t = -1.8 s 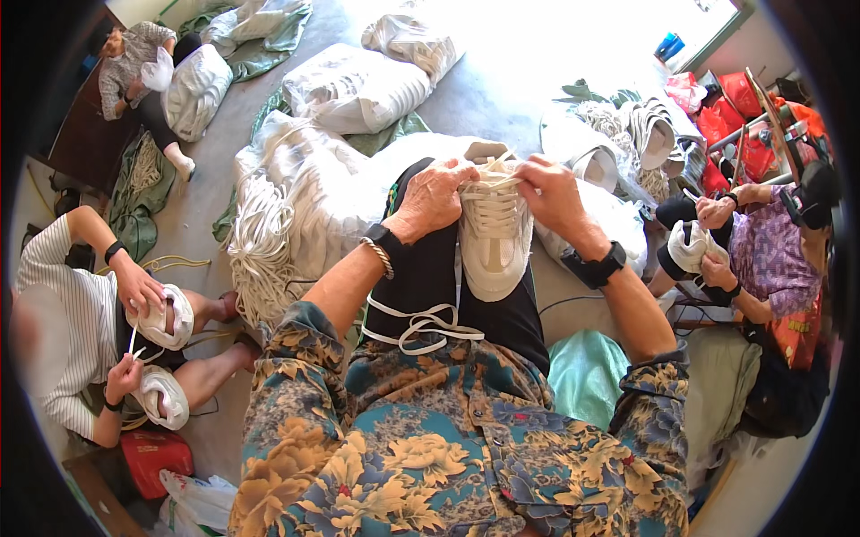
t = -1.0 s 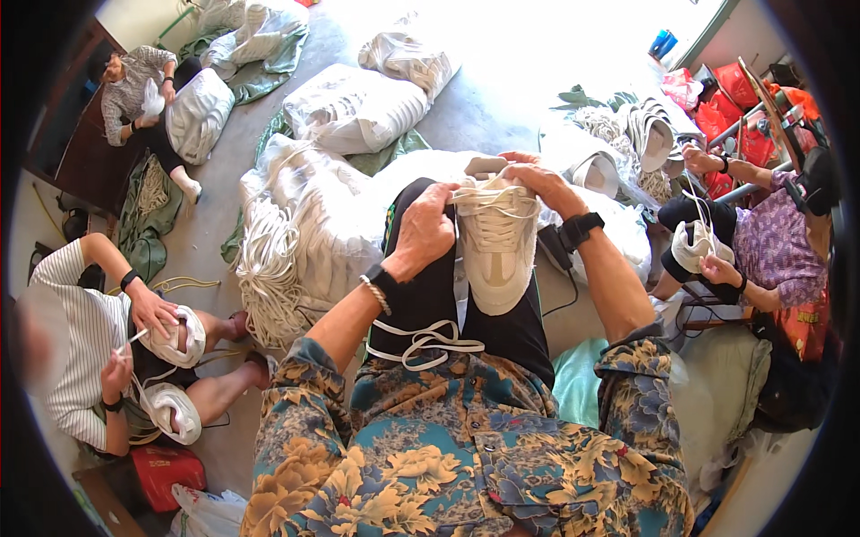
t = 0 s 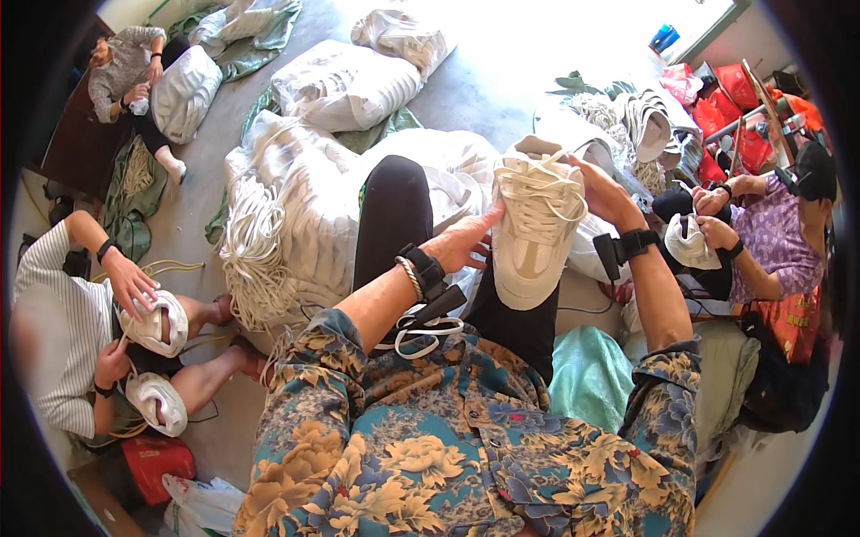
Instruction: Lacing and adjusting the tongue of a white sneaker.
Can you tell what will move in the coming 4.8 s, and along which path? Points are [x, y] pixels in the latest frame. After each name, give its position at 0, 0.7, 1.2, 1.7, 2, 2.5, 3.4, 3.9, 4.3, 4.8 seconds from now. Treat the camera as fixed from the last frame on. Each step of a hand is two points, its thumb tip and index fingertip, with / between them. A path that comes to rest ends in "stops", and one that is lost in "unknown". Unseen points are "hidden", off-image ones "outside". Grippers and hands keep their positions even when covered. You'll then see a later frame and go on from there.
laced white sneaker uppers: [533, 228] [497, 93] [459, 231] [458, 125] hidden hidden hidden hidden hidden hidden
stack of white sneaker uppers: hidden [326, 420] [326, 420] [326, 420] [323, 420] [324, 420] [424, 113] [503, 214] [508, 215] [501, 216]
white shoelace: hidden hidden hidden [310, 469] [310, 469] [307, 468] [373, 258] [405, 232] [418, 252] [486, 239]
left hand: [501, 203]/[500, 230] [346, 132]/[347, 120] [298, 315]/[298, 313] [359, 414]/[360, 413] [357, 411]/[343, 418] [338, 414]/[338, 418] [300, 59]/[358, 67] [510, 229]/[474, 179] [527, 242]/[481, 178] [463, 220]/[472, 225]
right hand: [570, 167]/[554, 156] [518, 109]/[532, 67] [475, 224]/[461, 203] [468, 192]/[470, 184] [461, 204]/[459, 194] [449, 200]/[447, 190] [445, 215]/[440, 160] [551, 201]/[531, 187] [554, 144]/[553, 134] [535, 160]/[526, 135]

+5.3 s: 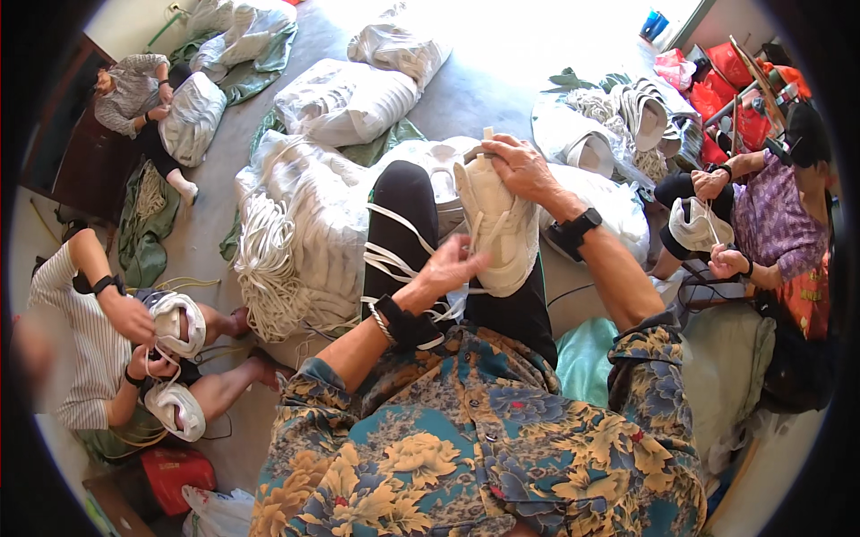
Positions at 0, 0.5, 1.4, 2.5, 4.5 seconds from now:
white shoelace: [484, 235] [468, 229] [476, 199] [479, 208] [376, 226]
left hand: [490, 251]/[481, 249] [482, 226]/[467, 229] [233, 255]/[239, 256] [237, 359]/[239, 368] [461, 199]/[456, 202]
right hand: [496, 158]/[486, 145] [537, 196]/[526, 190] [714, 140]/[711, 134] [741, 251]/[738, 248] [470, 196]/[470, 194]

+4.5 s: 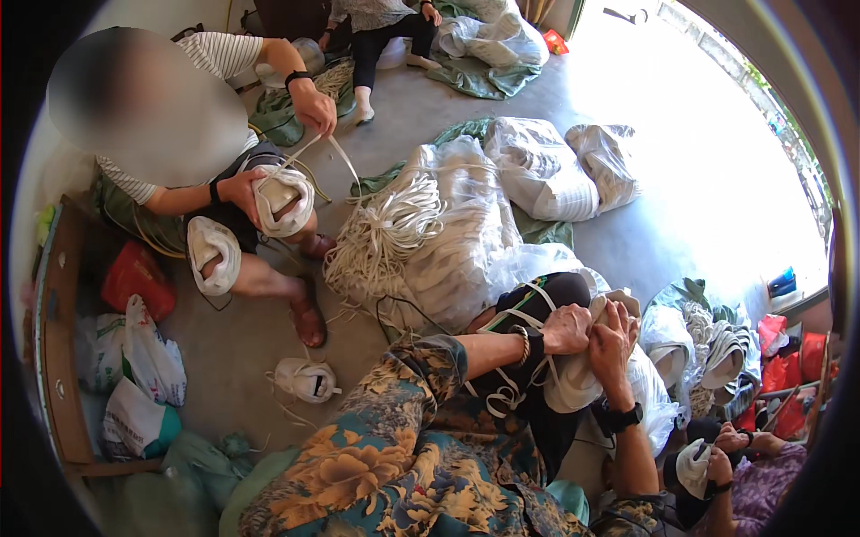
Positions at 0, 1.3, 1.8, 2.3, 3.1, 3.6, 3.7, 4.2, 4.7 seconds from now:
white shoelace: [540, 306] [570, 354] [613, 363] [591, 353] [608, 357] [612, 356] [612, 356] [603, 353] [603, 347]
left hand: [587, 332]/[580, 330] [617, 424]/[616, 422] [613, 344]/[610, 348] [616, 329]/[615, 321] [611, 348]/[609, 343] [621, 346]/[619, 346] [624, 345]/[621, 346] [578, 365]/[568, 364] [599, 321]/[592, 319]
right hand: [594, 334]/[594, 332] [622, 341]/[625, 335] [626, 368]/[629, 361] [622, 365]/[627, 359] [623, 370]/[626, 357] [623, 363]/[628, 359] stops

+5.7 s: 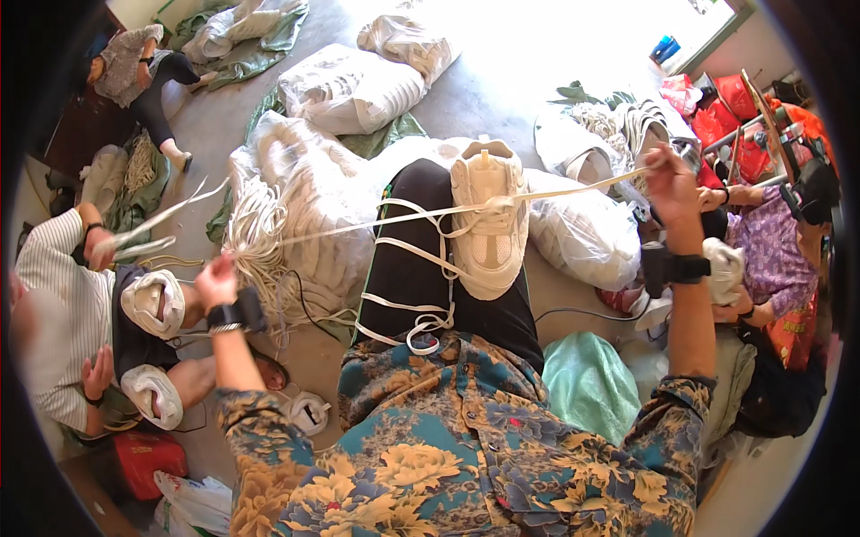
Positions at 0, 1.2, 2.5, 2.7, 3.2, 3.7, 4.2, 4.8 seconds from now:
white shoelace: [489, 204] [501, 199] [492, 203] [491, 202] [501, 211] [505, 221] [498, 217] [490, 208]
left hand: [211, 259]/[214, 255] [468, 205]/[461, 204] [414, 191]/[413, 189] [435, 168]/[437, 156] [464, 203]/[463, 218] [467, 199]/[458, 202] [463, 201]/[458, 205] [458, 197]/[477, 182]
right hand: [667, 147]/[662, 147] [617, 166]/[621, 178] [535, 178]/[526, 180] [671, 161]/[669, 171] [742, 306]/[740, 304] [628, 236]/[625, 226] [523, 205]/[520, 202] [502, 182]/[501, 177]

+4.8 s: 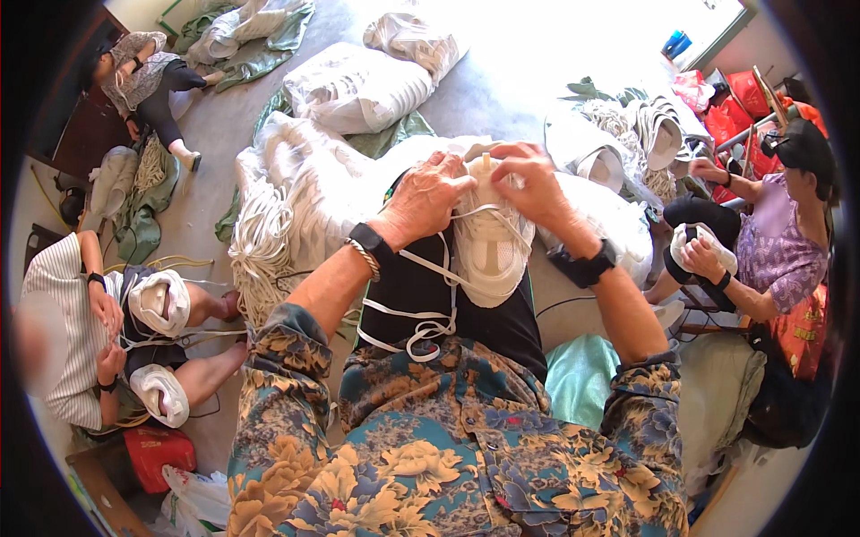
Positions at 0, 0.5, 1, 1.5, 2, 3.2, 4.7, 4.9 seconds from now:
white shoelace: [486, 209] [463, 215] [496, 215] [517, 227] [507, 217] [494, 211] stops
left hand: [453, 198]/[472, 182] [448, 205]/[463, 183] [483, 184]/[484, 183] [516, 217]/[516, 222] [509, 199]/[515, 202] [476, 195]/[471, 192] stops
right hand: [498, 181]/[497, 176] [482, 200]/[480, 195] [517, 192]/[515, 185] [531, 205]/[514, 191] [525, 208]/[504, 188] [510, 189]/[500, 173] [510, 199]/[513, 187] [501, 202]/[494, 176]

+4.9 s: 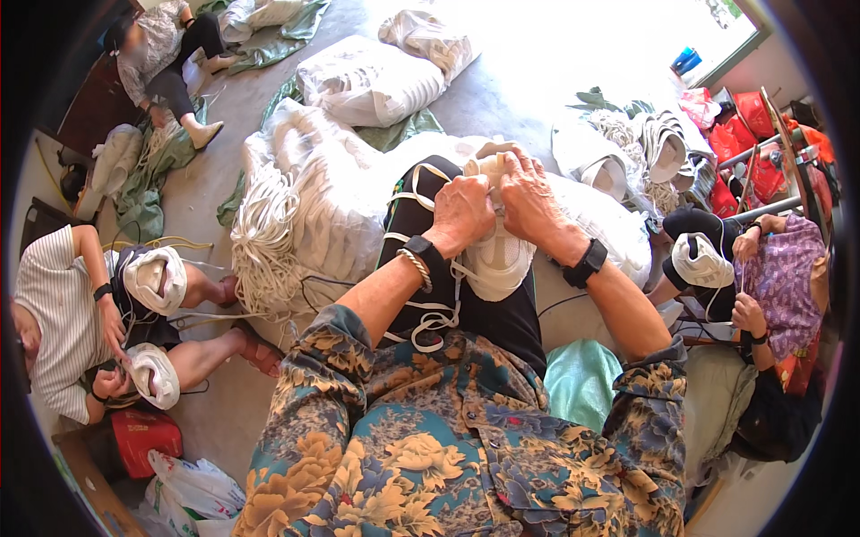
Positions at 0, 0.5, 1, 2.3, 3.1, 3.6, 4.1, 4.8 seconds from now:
white shoelace: [499, 212] [500, 212] [502, 214] [502, 212] [503, 215] [502, 210] [498, 206] [515, 188]
left hand: [487, 195]/[482, 194] [487, 197]/[483, 194] [491, 198]/[483, 196] [476, 214]/[482, 219] [487, 196]/[485, 187] [494, 192]/[490, 189] [486, 191]/[488, 188] [471, 199]/[468, 190]
right hand: [511, 200]/[505, 174] [508, 195]/[507, 194] [517, 194]/[515, 186] [504, 163]/[503, 153] [511, 188]/[512, 184] [513, 191]/[511, 180] [518, 197]/[513, 178] [584, 154]/[575, 155]

